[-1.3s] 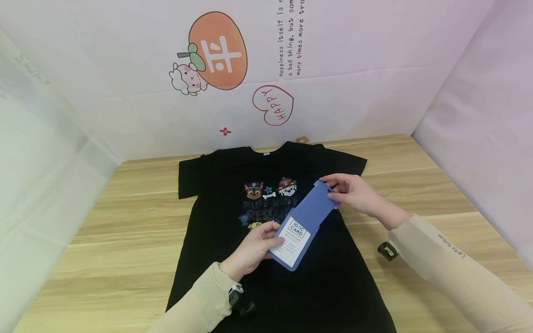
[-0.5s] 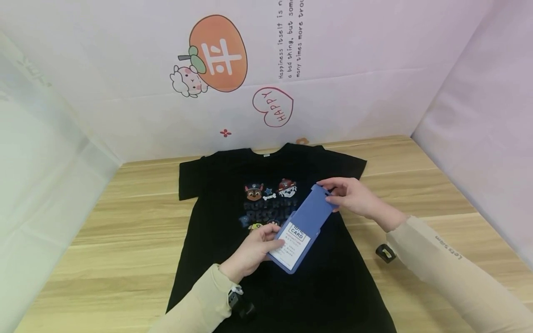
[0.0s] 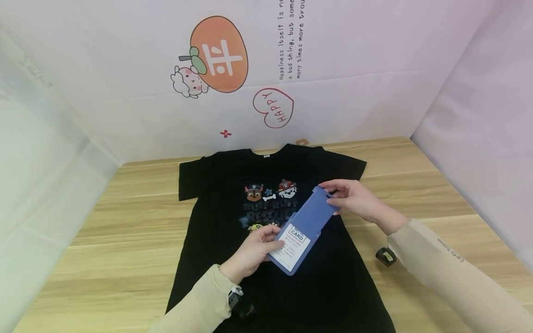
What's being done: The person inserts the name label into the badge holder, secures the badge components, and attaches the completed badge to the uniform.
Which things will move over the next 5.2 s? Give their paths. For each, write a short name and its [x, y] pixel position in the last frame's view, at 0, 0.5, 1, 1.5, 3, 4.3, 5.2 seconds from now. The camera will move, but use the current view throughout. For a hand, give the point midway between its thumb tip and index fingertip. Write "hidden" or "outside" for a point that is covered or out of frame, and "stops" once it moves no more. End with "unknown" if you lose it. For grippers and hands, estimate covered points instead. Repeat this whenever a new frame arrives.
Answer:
left hand: [291, 240] [290, 239] [291, 239] [292, 238] [285, 227] stops
right hand: [329, 194] [327, 195] [320, 202] [319, 204] [319, 200] [316, 206] [313, 208]

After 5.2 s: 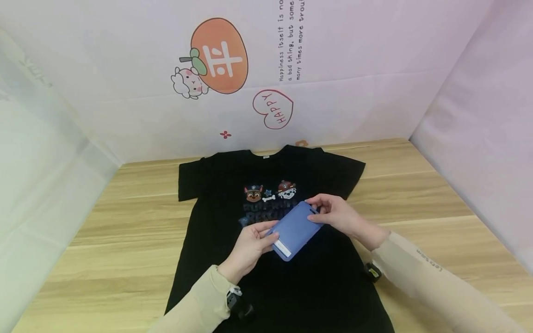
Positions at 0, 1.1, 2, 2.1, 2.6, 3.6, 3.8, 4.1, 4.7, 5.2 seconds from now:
blue badge holder with ID card: [296, 230] [294, 224] [294, 225] [294, 225] [292, 228] [285, 241] [284, 242] [279, 239] [274, 236] [273, 236]
right hand: [312, 209] [314, 205] [311, 209] [311, 209] [308, 210] [306, 206] [310, 205] [309, 209] [304, 215] [304, 219]

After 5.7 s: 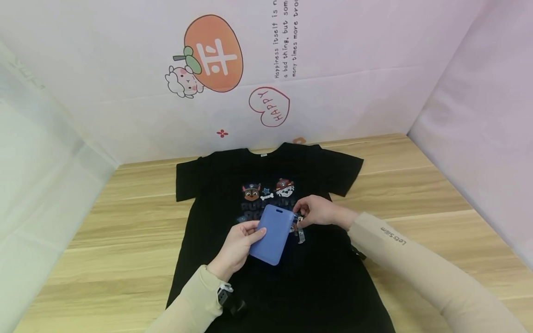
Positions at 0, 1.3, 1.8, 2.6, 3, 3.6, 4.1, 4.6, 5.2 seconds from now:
blue badge holder with ID card: [272, 235] [273, 235] [274, 236] [276, 236] [277, 236] [282, 237] stops
metal badge pin clip with clear strap: [300, 226] [299, 221] [305, 214] [308, 213] [308, 211] [305, 203] [300, 201] stops
left hand: [273, 228] [274, 227] [275, 229] [277, 230] [278, 229] [282, 230] stops
right hand: [301, 220] [306, 210] [308, 200] [312, 200] [314, 198] [312, 193] [308, 193] stops

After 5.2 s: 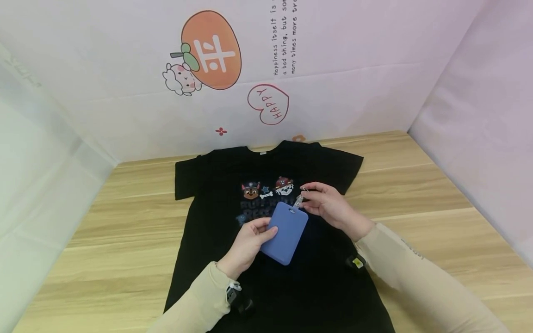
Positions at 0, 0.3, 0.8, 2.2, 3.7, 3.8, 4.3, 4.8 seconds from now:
metal badge pin clip with clear strap: [298, 200] [297, 200] [297, 201] [295, 205] [286, 209] [286, 210] [286, 208] [287, 205]
left hand: [284, 226] [283, 226] [283, 227] [285, 230] [284, 216] [285, 216] [291, 218] [291, 216]
right hand: [307, 190] [306, 192] [306, 192] [302, 193] [294, 197] [294, 197] [291, 194] [293, 188]

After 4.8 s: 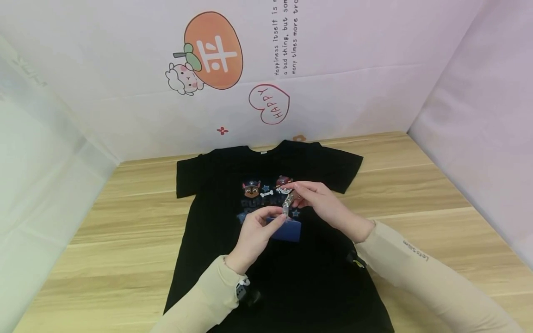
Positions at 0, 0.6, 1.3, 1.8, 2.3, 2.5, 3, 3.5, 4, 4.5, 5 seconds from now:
blue badge holder with ID card: [286, 230] [284, 230] [280, 238] [280, 240] [277, 245] [276, 253] [276, 252] [278, 256] [281, 252] [283, 255] [283, 258]
metal badge pin clip with clear strap: [287, 203] [286, 201] [286, 203] [287, 203] [287, 205] [287, 208] [287, 210] [290, 212] [289, 209] [290, 208] [293, 214]
left hand: [291, 214] [290, 212] [291, 212] [293, 213] [292, 218] [291, 219] [293, 221] [295, 224] stops
right hand: [294, 186] [291, 190] [291, 193] [293, 193] [293, 197] [292, 198] [292, 201] [292, 203] [293, 200] [297, 204] [299, 211]

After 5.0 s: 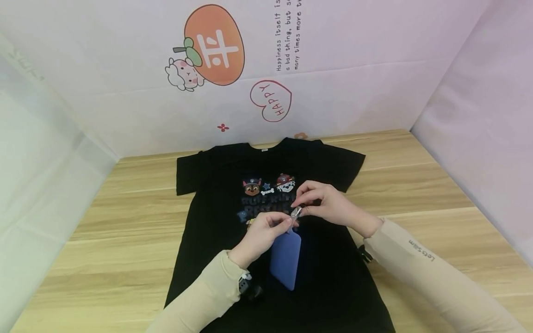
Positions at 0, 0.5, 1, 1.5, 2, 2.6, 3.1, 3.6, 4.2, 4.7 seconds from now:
blue badge holder with ID card: [286, 258] [275, 255] [272, 248] [274, 250] [285, 246] [286, 246] [287, 247] [287, 250] [290, 255] [289, 256]
left hand: [300, 223] [300, 220] [300, 218] [299, 220] [301, 216] [292, 201] [292, 200] [294, 202] stops

